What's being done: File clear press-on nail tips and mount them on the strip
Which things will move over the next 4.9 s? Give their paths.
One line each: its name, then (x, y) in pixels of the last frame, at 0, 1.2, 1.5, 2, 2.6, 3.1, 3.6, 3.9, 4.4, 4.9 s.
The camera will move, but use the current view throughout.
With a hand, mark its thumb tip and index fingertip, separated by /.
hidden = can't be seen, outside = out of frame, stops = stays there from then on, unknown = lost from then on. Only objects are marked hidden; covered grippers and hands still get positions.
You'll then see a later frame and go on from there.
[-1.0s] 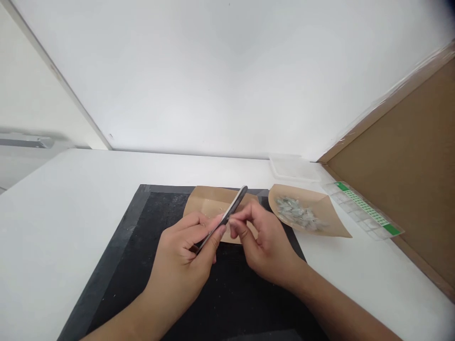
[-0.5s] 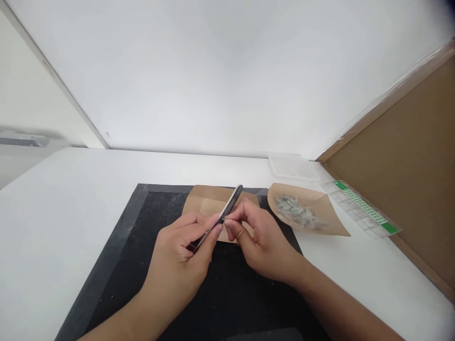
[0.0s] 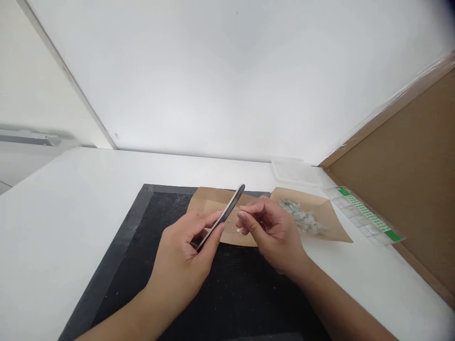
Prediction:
black nail file: (222, 218) (225, 222) (225, 222) (224, 221) (219, 221) (220, 222) (225, 221) (228, 222) stops
clear press-on nail tip: (238, 209) (236, 213) (235, 211) (235, 209) (227, 214) (226, 218) (236, 210) (241, 208) stops
left hand: (223, 226)/(230, 213) (225, 230)/(235, 219) (223, 229)/(237, 222) (222, 228)/(234, 227) (221, 227)/(234, 228) (221, 227)/(233, 227) (226, 229)/(232, 236) (229, 231)/(236, 217) (229, 232)/(239, 229) (227, 230)/(239, 231)
right hand: (240, 215)/(240, 216) (243, 216)/(245, 225) (243, 214)/(249, 230) (240, 209)/(247, 225) (234, 210)/(244, 225) (232, 214)/(242, 229) (240, 210)/(248, 222) (244, 210)/(248, 216) (250, 209)/(254, 221) (249, 207)/(252, 218)

